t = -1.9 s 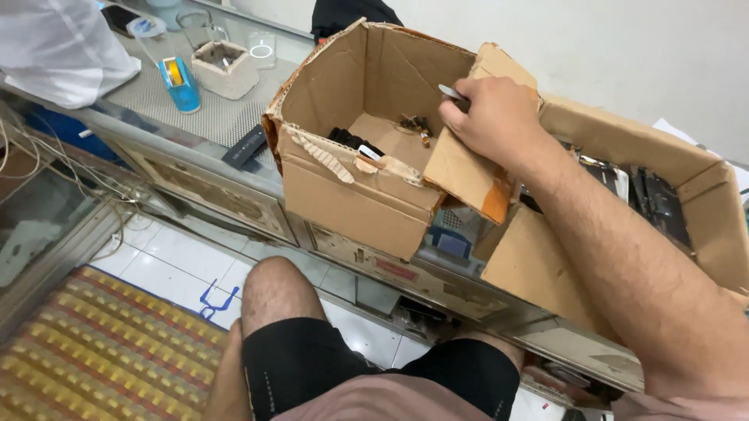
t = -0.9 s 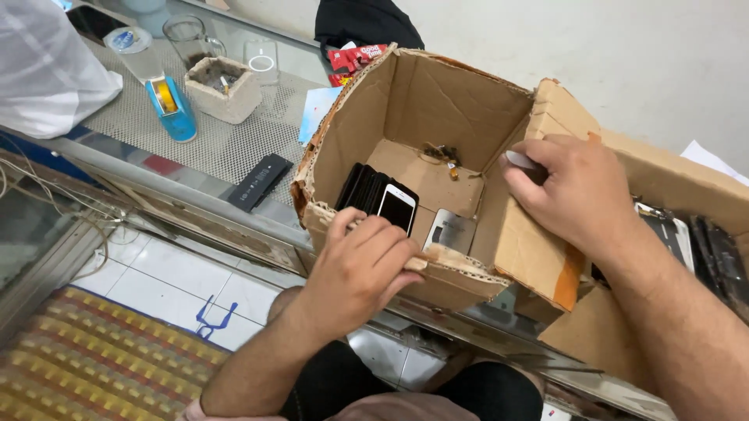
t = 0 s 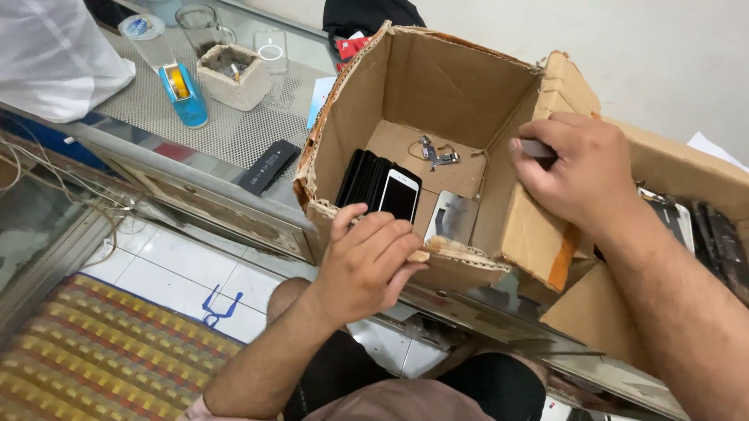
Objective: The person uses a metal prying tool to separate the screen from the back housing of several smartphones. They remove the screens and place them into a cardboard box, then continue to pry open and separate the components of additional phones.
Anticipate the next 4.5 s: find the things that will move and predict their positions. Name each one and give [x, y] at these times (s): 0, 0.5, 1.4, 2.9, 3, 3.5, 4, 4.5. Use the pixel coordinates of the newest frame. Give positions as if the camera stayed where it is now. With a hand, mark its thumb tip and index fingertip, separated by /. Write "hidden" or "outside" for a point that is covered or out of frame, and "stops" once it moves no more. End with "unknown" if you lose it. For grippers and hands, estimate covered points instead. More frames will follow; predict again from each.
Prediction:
worn cardboard box with orange tape: [435, 161] [441, 171] [443, 173] [420, 197] [420, 198] [418, 198] [421, 193] [419, 187]
flat metal prying tool: [536, 149] [531, 142] [535, 124] [534, 173] [531, 172] [533, 171] [525, 161] [523, 157]
stack of phone screens with a white-framed one on top: [391, 193] [391, 193] [391, 193] [377, 236] [378, 234] [388, 231] stops
left hand: [424, 257]/[418, 244] [414, 257]/[425, 232] [393, 230]/[418, 232] [380, 231]/[358, 208] [382, 231]/[352, 210] [396, 225]/[381, 198] [393, 229]/[381, 218] [393, 219]/[413, 190]
right hand: [520, 146]/[521, 147] [519, 152]/[517, 135] [521, 149]/[565, 174] [524, 194]/[543, 189] [521, 192]/[541, 189] [520, 191]/[542, 187] [518, 185]/[543, 184] [511, 177]/[540, 176]

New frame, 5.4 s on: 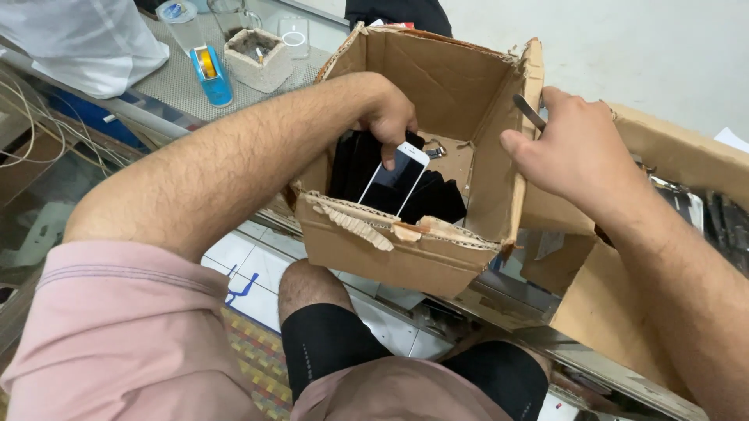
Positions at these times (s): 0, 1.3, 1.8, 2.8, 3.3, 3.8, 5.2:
worn cardboard box with orange tape: [419, 158] [412, 177] [412, 177] [283, 171] [187, 225] [197, 244] [342, 182]
flat metal prying tool: [529, 112] [505, 34] [602, 41] hidden hidden hidden hidden
stack of phone screens with a white-framed one on top: [389, 178] [449, 72] [521, 84] [676, 91] [460, 95] [441, 160] hidden
left hand: [387, 169]/[402, 155] [436, 50]/[447, 31] [363, 86]/[326, 87] [136, 138]/[129, 120] [30, 219]/[47, 197] [49, 246]/[58, 234] [193, 116]/[176, 108]
right hand: [519, 135]/[543, 134] [445, 82]/[438, 60] [520, 75]/[526, 66] [711, 55]/[725, 71] [452, 80]/[461, 92] [424, 164]/[438, 166] [634, 268]/[647, 253]

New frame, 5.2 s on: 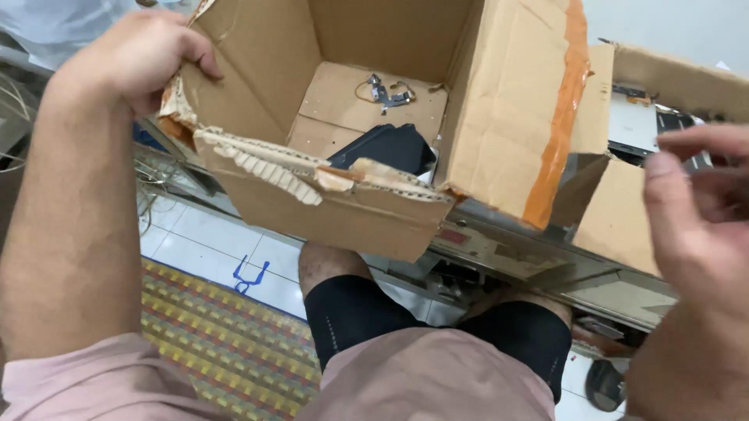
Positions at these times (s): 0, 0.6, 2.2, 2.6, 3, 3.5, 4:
worn cardboard box with orange tape: [374, 111] [475, 37] [505, 7] [480, 8] [443, 26] [454, 34] [454, 43]
flat metal prying tool: hidden [506, 93] [637, 30] [638, 9] [556, 19] [556, 34] [532, 55]
phone in a cartoon-patterned case: hidden hidden hidden hidden [313, 55] [317, 62] [327, 86]
left hand: [219, 72]/[202, 65] outside unknown
right hand: [655, 155]/[667, 140] [520, 105]/[548, 77] [582, 17]/outside [568, 4]/outside [529, 7]/[565, 5] [545, 24]/[569, 14] [548, 54]/[548, 35]

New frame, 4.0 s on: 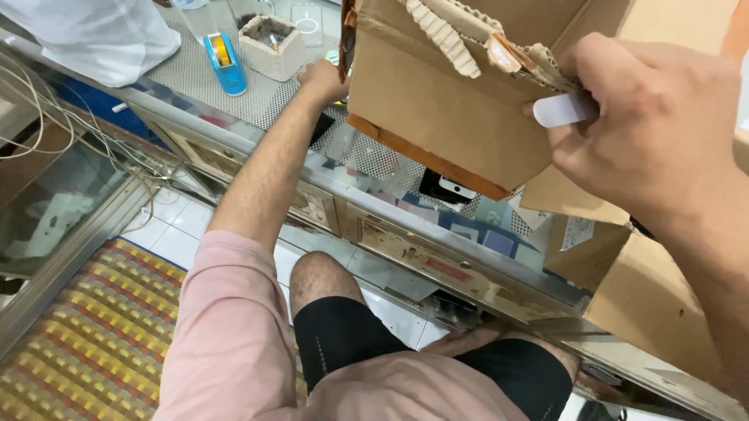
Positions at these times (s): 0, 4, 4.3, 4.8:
worn cardboard box with orange tape: [480, 88] hidden [269, 208] [291, 235]
stack of black phone screens: hidden [311, 241] [311, 241] [281, 221]

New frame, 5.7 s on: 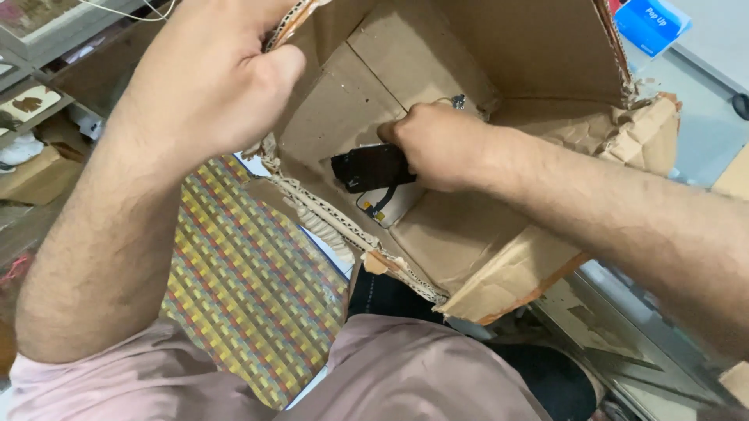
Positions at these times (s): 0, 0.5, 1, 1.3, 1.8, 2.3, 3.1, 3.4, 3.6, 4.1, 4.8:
worn cardboard box with orange tape: [451, 158] [458, 205] [385, 175] [397, 166] [445, 172] [446, 185] [431, 203] [425, 193] [393, 190] [290, 225] [294, 189]
stack of black phone screens: [374, 167] [469, 93] outside [677, 119] [612, 115] [606, 126] [595, 144] stops
silver-backed phone screen with flex cable: [389, 203] [389, 203] [389, 203] [389, 203] [389, 203] [389, 203] [385, 227] [385, 204] [409, 107] [634, 86] [591, 115]
left hand: [272, 60]/[297, 28] [264, 114]/[245, 108] [230, 112]/[264, 77] [227, 108]/[259, 67] [254, 95]/[243, 98] [268, 110]/[278, 106] [288, 106]/[288, 107] [279, 111]/[272, 115] [230, 129]/[224, 138] [147, 219]/[168, 209] [292, 232]/[290, 237]
right hand: [419, 159]/[402, 153] [518, 113]/[599, 70] outside [719, 127]/[700, 99] [631, 115]/[610, 86] [611, 117]/[604, 129] [419, 207]/[406, 210] [424, 183]/[422, 188] [482, 85]/[470, 76] [698, 78]/[691, 55] [643, 76]/[610, 64]

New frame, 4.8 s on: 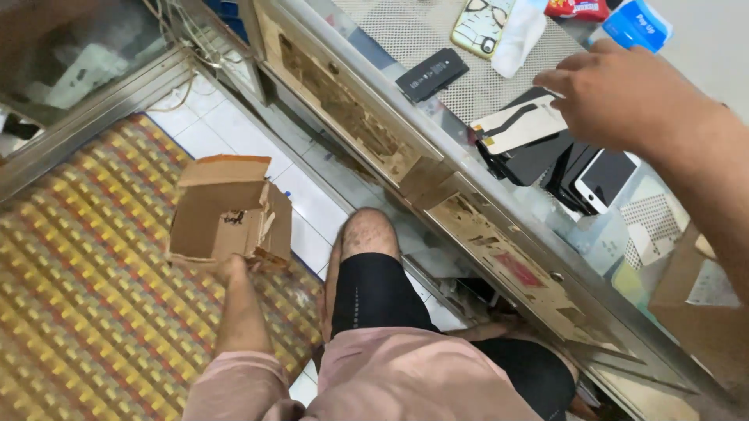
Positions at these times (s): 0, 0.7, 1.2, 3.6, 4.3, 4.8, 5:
worn cardboard box with orange tape: [228, 214] [274, 208] [391, 242] stops
silver-backed phone screen with flex cable: [521, 123] [529, 124] [529, 124] [609, 120] outside outside outside
left hand: [232, 260]/[231, 264] [296, 225]/[297, 226] [366, 173]/[352, 203] [641, 134]/[604, 102] outside outside outside
right hand: [566, 96]/[536, 83] [638, 372]/[656, 337] outside/[654, 391] unknown

